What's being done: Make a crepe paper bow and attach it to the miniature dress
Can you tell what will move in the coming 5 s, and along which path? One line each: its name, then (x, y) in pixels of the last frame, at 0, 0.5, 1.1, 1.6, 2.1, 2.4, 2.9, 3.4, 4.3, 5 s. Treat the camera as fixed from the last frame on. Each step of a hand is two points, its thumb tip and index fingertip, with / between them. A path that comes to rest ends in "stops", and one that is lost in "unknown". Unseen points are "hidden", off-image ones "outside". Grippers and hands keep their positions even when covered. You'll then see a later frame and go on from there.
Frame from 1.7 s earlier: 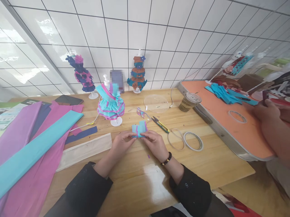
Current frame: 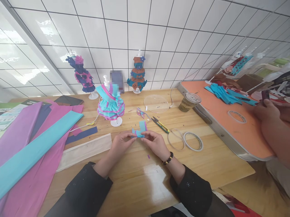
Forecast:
left hand: (136, 138)/(137, 137) (136, 137)/(136, 135) (136, 137)/(135, 136) (136, 138)/(135, 135) (136, 137)/(132, 126) (138, 140)/(133, 125) (137, 140)/(132, 123) (137, 138)/(135, 127) (137, 138)/(132, 133) (136, 137)/(131, 129)

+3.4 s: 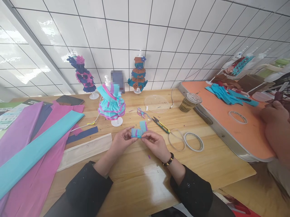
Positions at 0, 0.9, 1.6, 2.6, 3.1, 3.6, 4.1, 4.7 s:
left hand: (138, 138)/(136, 127) (138, 138)/(133, 133) (136, 137)/(132, 129) (137, 138)/(138, 134) stops

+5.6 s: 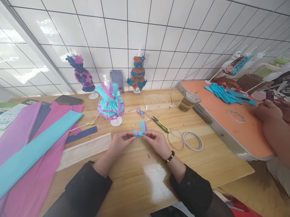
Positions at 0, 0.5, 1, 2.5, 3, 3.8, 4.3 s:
left hand: (136, 138)/(137, 136) (136, 138)/(137, 135) (136, 138)/(136, 136) (137, 139)/(136, 131) (136, 139)/(136, 127) (136, 139)/(138, 135) (136, 139)/(137, 135)

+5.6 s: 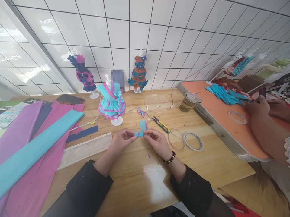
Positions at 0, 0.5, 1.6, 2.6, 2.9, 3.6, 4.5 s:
left hand: (137, 138)/(135, 135) (137, 137)/(139, 133) (137, 138)/(140, 134) (138, 139)/(135, 125) stops
right hand: (145, 136)/(144, 134) (146, 136)/(143, 132) (146, 136)/(143, 135) (146, 137)/(143, 132) (144, 139)/(141, 134) (140, 143)/(139, 134) (142, 141)/(137, 137)

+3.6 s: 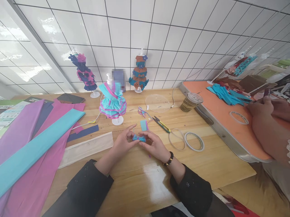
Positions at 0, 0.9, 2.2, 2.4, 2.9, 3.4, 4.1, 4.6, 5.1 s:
left hand: (139, 140)/(136, 125) (139, 139)/(135, 124) (139, 139)/(136, 125) (138, 139)/(136, 125) (137, 137)/(136, 124) (136, 136)/(136, 126) (140, 141)/(140, 137) (137, 139)/(139, 137) (137, 139)/(139, 134)
right hand: (140, 143)/(139, 134) (143, 140)/(137, 136) (143, 140)/(138, 138) (143, 140)/(138, 138) (143, 140)/(139, 138) (144, 139)/(140, 137) stops

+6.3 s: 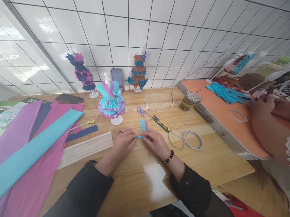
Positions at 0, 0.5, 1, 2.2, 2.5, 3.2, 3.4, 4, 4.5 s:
small turquoise crepe paper bow piece with pink trim: (140, 137) (140, 136) (139, 137) (139, 137) (139, 138) (141, 133) (141, 133) (141, 131) (138, 137)
left hand: (137, 138)/(139, 138) (136, 138)/(138, 137) (137, 137)/(139, 134) (137, 141)/(137, 127) (137, 141)/(138, 127) (137, 137)/(138, 137) (137, 136)/(138, 136) (138, 139)/(136, 126) (138, 139)/(133, 120)
right hand: (143, 138)/(141, 137) (143, 139)/(142, 127) (144, 138)/(139, 137) (141, 141)/(141, 127) (143, 139)/(141, 128) (146, 136)/(144, 127) (146, 136)/(144, 127) (146, 135)/(145, 126) (143, 140)/(140, 131)

